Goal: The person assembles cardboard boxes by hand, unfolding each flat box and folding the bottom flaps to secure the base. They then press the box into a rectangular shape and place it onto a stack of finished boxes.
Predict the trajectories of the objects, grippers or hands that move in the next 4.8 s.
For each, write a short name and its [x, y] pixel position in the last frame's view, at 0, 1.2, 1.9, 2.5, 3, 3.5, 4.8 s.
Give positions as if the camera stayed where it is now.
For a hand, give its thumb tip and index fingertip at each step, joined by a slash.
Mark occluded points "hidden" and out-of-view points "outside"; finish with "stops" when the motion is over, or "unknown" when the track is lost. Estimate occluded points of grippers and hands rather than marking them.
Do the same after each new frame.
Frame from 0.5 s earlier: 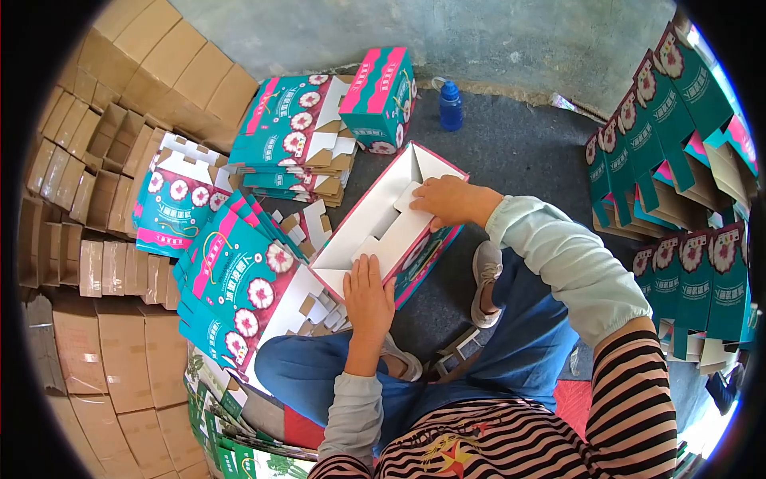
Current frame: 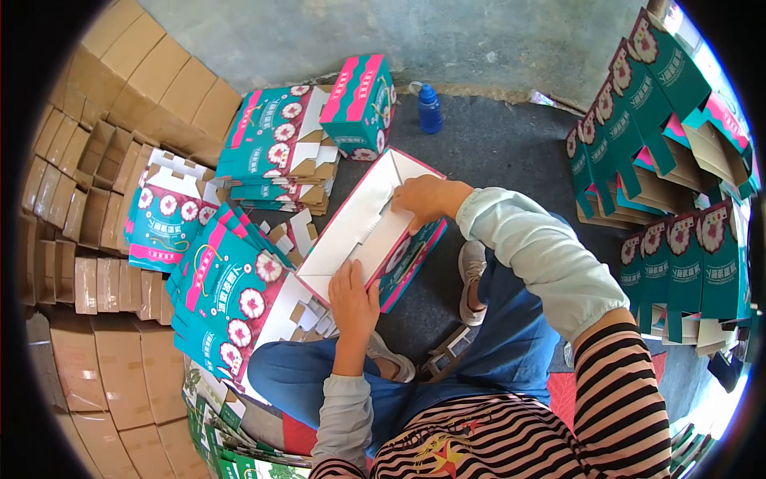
teal and pink cardboard gift box with rope handles: [373, 231] [329, 190] [390, 244] [387, 249] [389, 246] [393, 249] [387, 253]
left hand: [375, 282]/[356, 262] [280, 284]/[280, 267] [328, 284]/[325, 276] [356, 280]/[344, 281] [354, 283]/[344, 282] [346, 294]/[343, 298] [369, 297]/[352, 284]
right hand: [414, 231]/[399, 210] [435, 128]/[428, 143] [428, 182]/[436, 193] [441, 221]/[443, 219] [416, 168]/[433, 184] [432, 197]/[423, 178] [419, 227]/[434, 217]

